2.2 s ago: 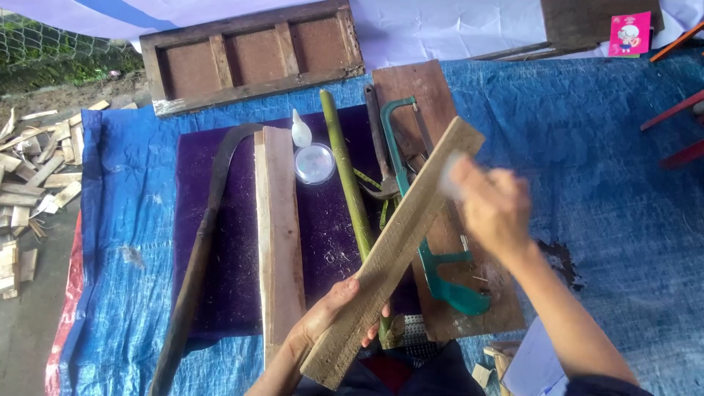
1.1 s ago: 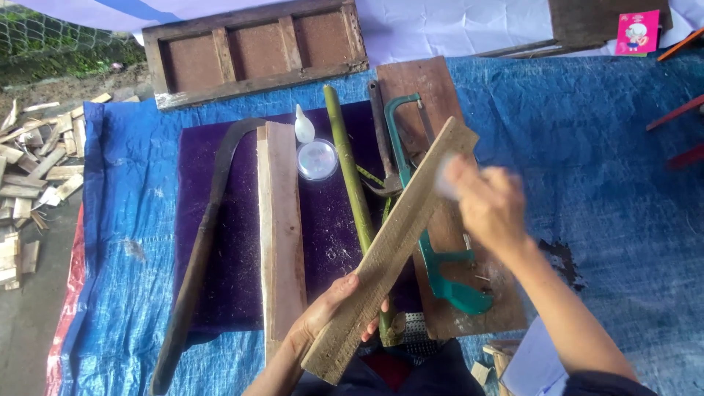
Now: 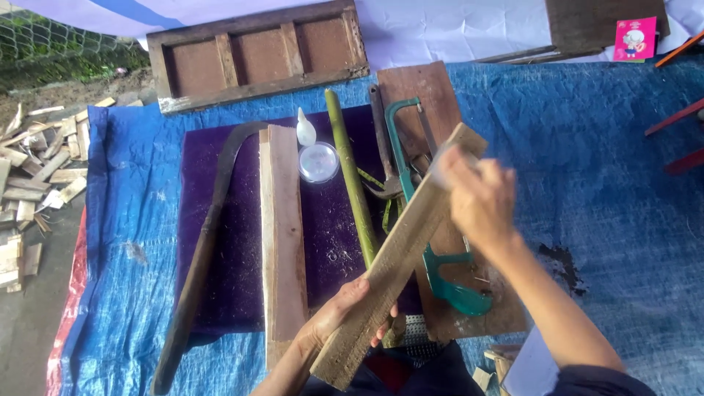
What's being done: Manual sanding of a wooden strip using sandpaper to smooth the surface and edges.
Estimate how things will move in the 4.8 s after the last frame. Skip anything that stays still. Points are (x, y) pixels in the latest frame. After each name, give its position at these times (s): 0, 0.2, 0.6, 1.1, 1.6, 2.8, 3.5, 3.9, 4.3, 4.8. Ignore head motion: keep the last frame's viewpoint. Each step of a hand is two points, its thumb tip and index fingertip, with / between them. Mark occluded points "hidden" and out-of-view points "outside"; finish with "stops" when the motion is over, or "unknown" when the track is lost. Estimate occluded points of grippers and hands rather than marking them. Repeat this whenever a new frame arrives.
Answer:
flat light-brown wooden strip: (400, 255) (397, 255) (401, 257) (393, 249) (402, 258) (395, 254) (387, 233) (388, 232) (395, 236) (399, 235)
small piece of sandpaper: (444, 168) (442, 168) (456, 145) (425, 176) (462, 142) (442, 169) (443, 199) (448, 199) (448, 188) (437, 203)
left hand: (368, 282)/(398, 271) (368, 281)/(398, 267) (371, 284)/(400, 275) (369, 275)/(394, 265) (375, 285)/(406, 282) (368, 282)/(398, 266) (353, 265)/(388, 283) (358, 263)/(386, 270) (357, 257)/(400, 279) (364, 262)/(403, 294)
right hand: (469, 176)/(442, 156) (467, 173)/(440, 157) (470, 155)/(456, 131) (437, 183)/(421, 164) (472, 155)/(463, 127) (461, 173)/(438, 156) (449, 218)/(440, 208) (456, 223)/(449, 197) (461, 219)/(454, 194) (443, 230)/(428, 200)

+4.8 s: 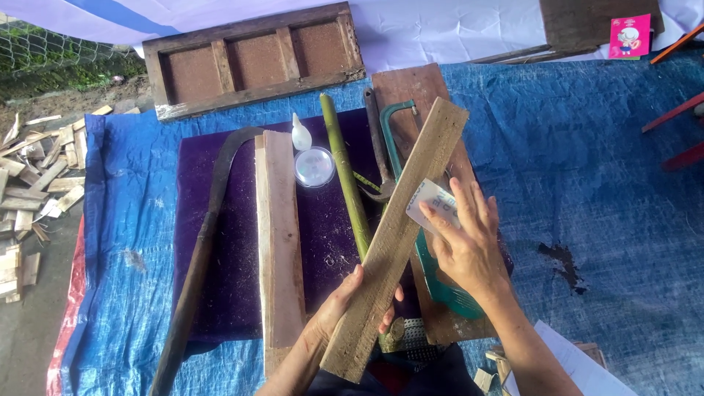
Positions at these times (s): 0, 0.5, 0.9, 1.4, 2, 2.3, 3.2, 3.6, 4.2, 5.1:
flat light-brown wooden strip: (395, 239) (399, 240) (400, 239) (407, 239) (404, 237) (405, 237) (405, 248) (405, 252) (419, 243) (421, 243)
small piece of sandpaper: (432, 206) (440, 207) (463, 218) (449, 224) (435, 233) (438, 223) (502, 184) (492, 229) (472, 256) (466, 262)
left hand: (359, 267)/(400, 298) (364, 271)/(401, 302) (365, 271)/(401, 299) (371, 273)/(402, 285) (377, 280)/(397, 280) (377, 281)/(395, 280) (361, 281)/(402, 317) (358, 280)/(403, 322) (378, 294)/(405, 291) (385, 298)/(410, 287)
right hand: (439, 233)/(423, 203) (441, 234)/(442, 207) (479, 209)/(453, 215) (444, 225)/(446, 214) (421, 229)/(428, 225) (423, 224)/(430, 218) (500, 182)/(496, 185) (488, 207)/(480, 204) (459, 220)/(461, 218) (465, 217)/(468, 211)

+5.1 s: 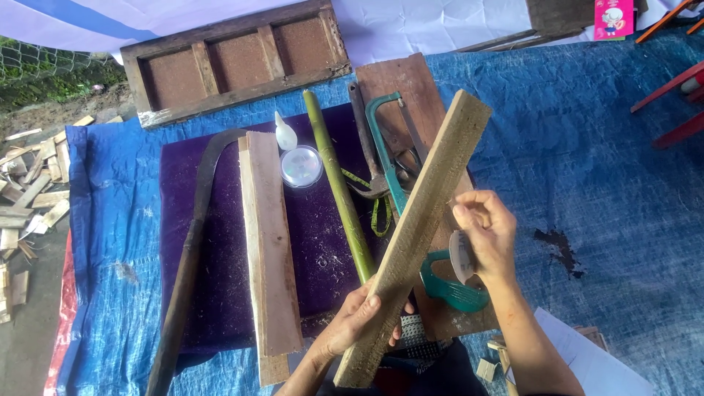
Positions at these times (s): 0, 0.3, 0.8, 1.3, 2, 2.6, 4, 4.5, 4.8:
flat light-brown wooden strip: (414, 240) (417, 240) (415, 241) (419, 246) (419, 242) (393, 249) (392, 233) (375, 233) (394, 237)
small piece of sandpaper: (461, 256) (452, 253) (452, 255) (445, 263) (451, 266) (439, 264) (428, 276) (418, 279) (457, 240)
left hand: (379, 299)/(404, 286) (380, 302)/(405, 291) (380, 304)/(404, 298) (383, 304)/(408, 289) (375, 303)/(401, 298) (354, 295)/(391, 285) (391, 292)/(404, 270) (376, 280)/(385, 267) (377, 292)/(401, 282)
right hand: (457, 210)/(460, 203) (453, 207)/(459, 200) (451, 206)/(457, 208) (457, 211)/(459, 215) (464, 208)/(466, 216) (442, 212)/(443, 205) (446, 207)/(447, 229) (423, 282)/(426, 270) (470, 235)/(472, 206)

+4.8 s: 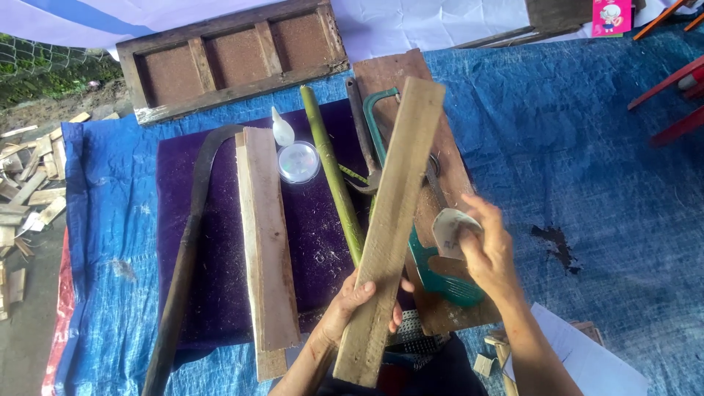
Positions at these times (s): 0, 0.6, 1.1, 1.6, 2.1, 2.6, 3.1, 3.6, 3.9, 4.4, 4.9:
flat light-brown wooden strip: (391, 231) (410, 241) (411, 244) (412, 243) (410, 247) (405, 246) (409, 245) (403, 256) (397, 254) (398, 256) (391, 258)
small piece of sandpaper: (453, 234) (461, 199) (469, 181) (463, 194) (488, 176) (486, 203) (461, 188) (476, 165) (471, 156) (469, 153) (450, 163)
left hand: (373, 286)/(397, 276) (375, 294)/(409, 290) (377, 293)/(410, 294) (381, 296)/(407, 284) (370, 292)/(406, 295) (361, 287)/(400, 292) (372, 295)/(404, 280) (373, 297)/(403, 279) (370, 295)/(398, 278) (365, 285)/(400, 283) (360, 277)/(392, 314)
right hand: (466, 229)/(467, 201) (445, 212)/(452, 190) (459, 192)/(463, 174) (457, 206)/(458, 186) (484, 189)/(487, 169) (478, 213)/(477, 187) (460, 201)/(455, 182) (474, 176)/(470, 154) (472, 166)/(467, 141) (478, 178)/(464, 140) (460, 180)/(445, 175)

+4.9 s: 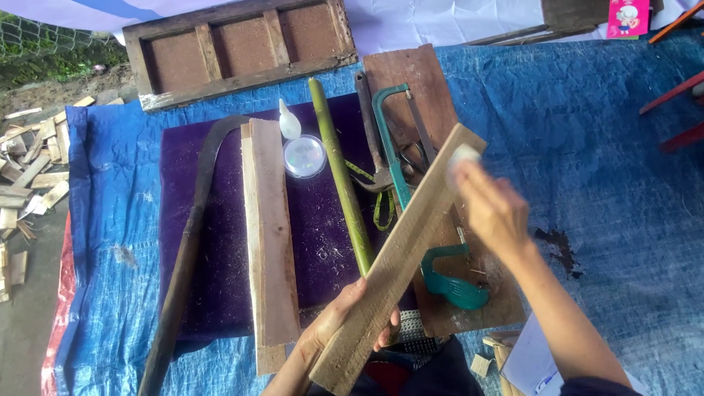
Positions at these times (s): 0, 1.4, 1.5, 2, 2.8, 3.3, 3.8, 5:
flat light-brown wooden strip: (398, 261) (380, 267) (379, 275) (358, 249) (385, 235) (396, 253) stops
small piece of sandpaper: (462, 166) (432, 176) (450, 158) (420, 170) (374, 238) (425, 168) (420, 181) (455, 151)
left hand: (366, 280)/(397, 317) (354, 297)/(384, 274) (351, 305)/(385, 285) (338, 298)/(363, 277) (363, 259)/(379, 285) (385, 300)/(390, 251) (383, 303)/(387, 254) (362, 278)/(390, 251)
right hand: (471, 184)/(456, 178) (447, 176)/(435, 158) (471, 163)/(456, 142) (440, 191)/(432, 175) (390, 243)/(376, 237) (446, 185)/(429, 170) (444, 191)/(427, 175) (470, 163)/(463, 145)

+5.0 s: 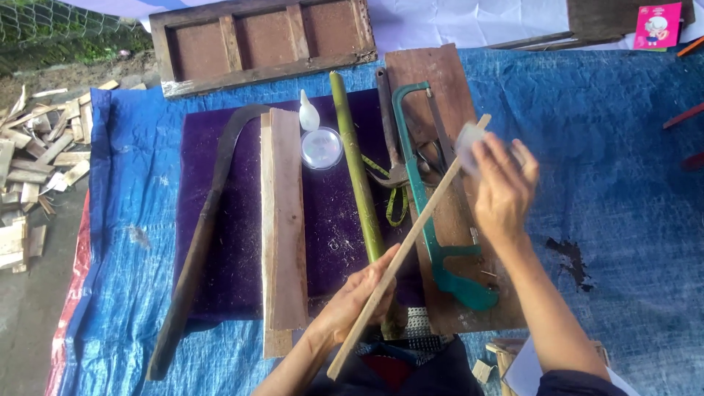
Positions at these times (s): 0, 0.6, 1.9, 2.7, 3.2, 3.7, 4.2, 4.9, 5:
flat light-brown wooden strip: (410, 245) (398, 227) (404, 234) (405, 232) (403, 231) (401, 228) (395, 218) stops
small piece of sandpaper: (473, 148) (413, 231) (423, 200) (423, 191) (415, 179) (424, 174) (463, 210) (421, 203) (438, 200)
left hand: (374, 268)/(401, 246) (378, 247)/(389, 223) (396, 244)/(396, 226) (395, 239)/(400, 222) (394, 234)/(397, 221) (392, 235)/(397, 219) (378, 236)/(395, 219) (367, 237)/(388, 261) (384, 226)/(391, 252)
right hand: (487, 162)/(481, 143) (426, 232)/(408, 224) (435, 219)/(420, 207) (429, 200)/(418, 182) (425, 193)/(413, 173) (438, 189)/(418, 170) (480, 230)/(462, 215) (434, 222)/(421, 203) (446, 218)/(449, 186)

